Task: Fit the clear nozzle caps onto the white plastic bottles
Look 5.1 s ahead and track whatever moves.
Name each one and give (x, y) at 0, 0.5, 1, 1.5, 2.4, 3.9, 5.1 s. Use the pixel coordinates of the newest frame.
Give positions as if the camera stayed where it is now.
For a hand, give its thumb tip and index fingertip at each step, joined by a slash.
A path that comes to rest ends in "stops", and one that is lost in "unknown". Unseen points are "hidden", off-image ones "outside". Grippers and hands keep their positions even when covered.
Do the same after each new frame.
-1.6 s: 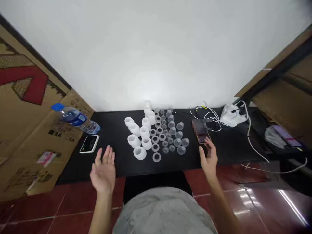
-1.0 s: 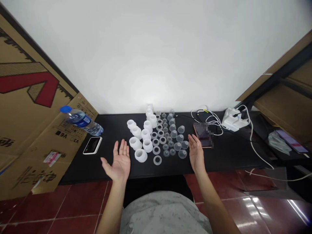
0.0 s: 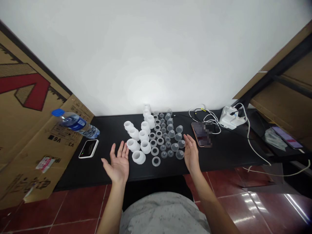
clear nozzle tip: (164, 155) (164, 155) (164, 155) (164, 155) (164, 155) (164, 155) (161, 166)
left hand: (101, 159)/(115, 143) (101, 159)/(115, 143) (101, 159)/(115, 143) (101, 159)/(115, 144) (101, 159)/(117, 143) (158, 167)/(151, 157) (153, 163)/(150, 156)
right hand: (190, 141)/(188, 135) (190, 141)/(188, 136) (196, 143)/(209, 138) (197, 143)/(212, 138) (194, 142)/(189, 136) (187, 143)/(185, 137) (167, 169)/(162, 167)

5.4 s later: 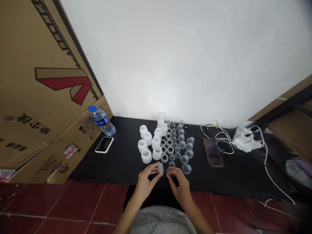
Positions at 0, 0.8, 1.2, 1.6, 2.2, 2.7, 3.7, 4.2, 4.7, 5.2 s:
translucent screw ring: (160, 168) (164, 171) (165, 175) (162, 173) (159, 174) (159, 175) (163, 175) (160, 171) (167, 168) (165, 168)
clear nozzle tip: (169, 172) (166, 171) (166, 174) (163, 171) (161, 170) (160, 171) (167, 176) (164, 172) (171, 169) (169, 169)
white plastic bottle: (146, 156) (146, 156) (146, 156) (146, 156) (146, 156) (146, 156) (146, 156) (149, 166) (150, 163) (154, 166)
left hand: (161, 174)/(160, 164) (164, 176)/(166, 165) (165, 181)/(168, 169) (159, 175)/(164, 170) (157, 173)/(159, 173) (159, 170)/(158, 174) (149, 165)/(142, 161) (151, 170)/(146, 164) (144, 165)/(141, 156) (149, 168)/(147, 158)
right hand: (171, 176)/(169, 175) (169, 175)/(166, 172) (169, 175)/(167, 169) (166, 177)/(164, 172) (165, 178)/(163, 175) (164, 180)/(162, 177) (168, 175)/(168, 176) (166, 175)/(164, 174) (174, 171)/(173, 171) (172, 172)/(171, 171)

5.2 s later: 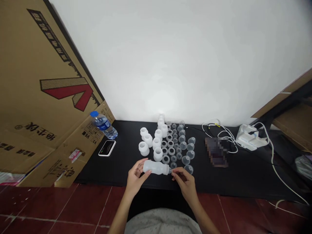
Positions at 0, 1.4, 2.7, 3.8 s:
white plastic bottle: (154, 167) (154, 169) (156, 171) (158, 173)
left hand: (150, 170)/(148, 160) (150, 172)/(149, 160) (153, 176)/(152, 163) (156, 176)/(156, 166)
right hand: (173, 173)/(173, 172) (174, 172)/(173, 175) (165, 183)/(169, 166) (167, 178)/(168, 169)

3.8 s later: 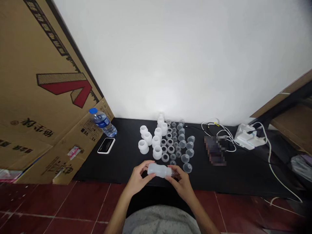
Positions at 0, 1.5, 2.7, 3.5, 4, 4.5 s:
translucent screw ring: (169, 172) (177, 167) (174, 171) (179, 177) (183, 175) (188, 178)
clear nozzle tip: (173, 173) hidden (179, 170) (183, 175) (188, 175) (192, 178)
white plastic bottle: (158, 170) (169, 168) (165, 172) (170, 178) (175, 176) (179, 178)
clear dome cap: (187, 168) (187, 168) (195, 167) (188, 162) (190, 163) (191, 163)
left hand: (155, 174)/(155, 163) (166, 171)/(171, 163) (165, 177)/(168, 165) (172, 184)/(174, 173) (176, 184)/(180, 167) (179, 187)/(183, 172)
right hand: (166, 176)/(167, 167) (173, 171)/(173, 163) (192, 165)/(195, 159) (182, 162)/(182, 155) (183, 160)/(184, 155) (184, 160)/(185, 155)

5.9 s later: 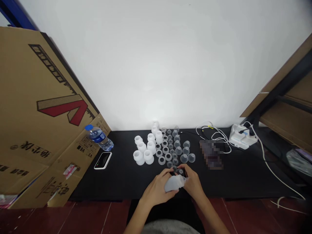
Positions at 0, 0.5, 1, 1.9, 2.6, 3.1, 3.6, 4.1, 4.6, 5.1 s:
translucent screw ring: (181, 181) (173, 174) (162, 167) (160, 166) (162, 170) (162, 170) (162, 168) (164, 170) (159, 166) (127, 170)
clear nozzle tip: (186, 179) (177, 172) (166, 164) (166, 164) (168, 168) (167, 168) (167, 167) (169, 167) hidden hidden
white plastic bottle: (173, 184) (165, 178) (156, 172) (151, 171) (152, 172) (151, 172) (152, 171) (155, 175) (156, 172) (130, 172)
clear dome cap: (180, 172) (178, 171) (178, 166) (174, 165) (167, 168) (166, 168) (166, 167) (167, 167) (159, 163) (126, 168)
left hand: (174, 192)/(176, 179) (164, 182)/(167, 174) (157, 174)/(158, 167) (155, 174)/(153, 166) (153, 176)/(151, 168) (153, 175)/(151, 167) (153, 174)/(151, 167) (158, 180)/(158, 169) (156, 180)/(156, 168) (135, 174)/(130, 171)
right hand: (177, 172)/(178, 169) (178, 172)/(175, 169) (176, 164)/(176, 163) (176, 165)/(177, 160) (173, 167)/(174, 166) (173, 168)/(172, 167) (172, 169)/(171, 172) (173, 169)/(172, 167) (171, 172)/(168, 165) (171, 167)/(170, 169)

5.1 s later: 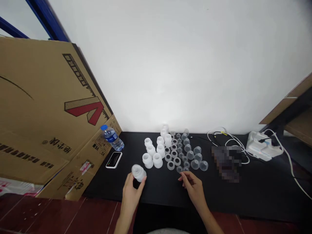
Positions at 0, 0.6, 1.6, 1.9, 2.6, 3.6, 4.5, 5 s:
translucent screw ring: (137, 172) (133, 153) stops
white plastic bottle: (139, 174) (135, 157) stops
clear dome cap: (136, 170) (132, 151) stops
translucent screw ring: (171, 166) (171, 166) (170, 171) (168, 175) (167, 169) (169, 175) (166, 177) (165, 179)
clear nozzle tip: (179, 170) (179, 170) (179, 172) (178, 173) (173, 174) (171, 174) (168, 173) (167, 174)
left hand: (144, 177)/(140, 173) (141, 162)/(130, 153) (171, 175)/(170, 175) (172, 176)/(172, 176) (167, 172)/(168, 167) (169, 179)/(172, 172) (166, 176)/(165, 175) (166, 177)/(167, 174)
right hand: (182, 174)/(180, 175) (181, 174)/(181, 167) (182, 176)/(177, 173) (180, 175)/(178, 173) (175, 174)/(174, 172) (172, 176)/(171, 173) (170, 181)/(168, 179) (170, 183)/(166, 180)

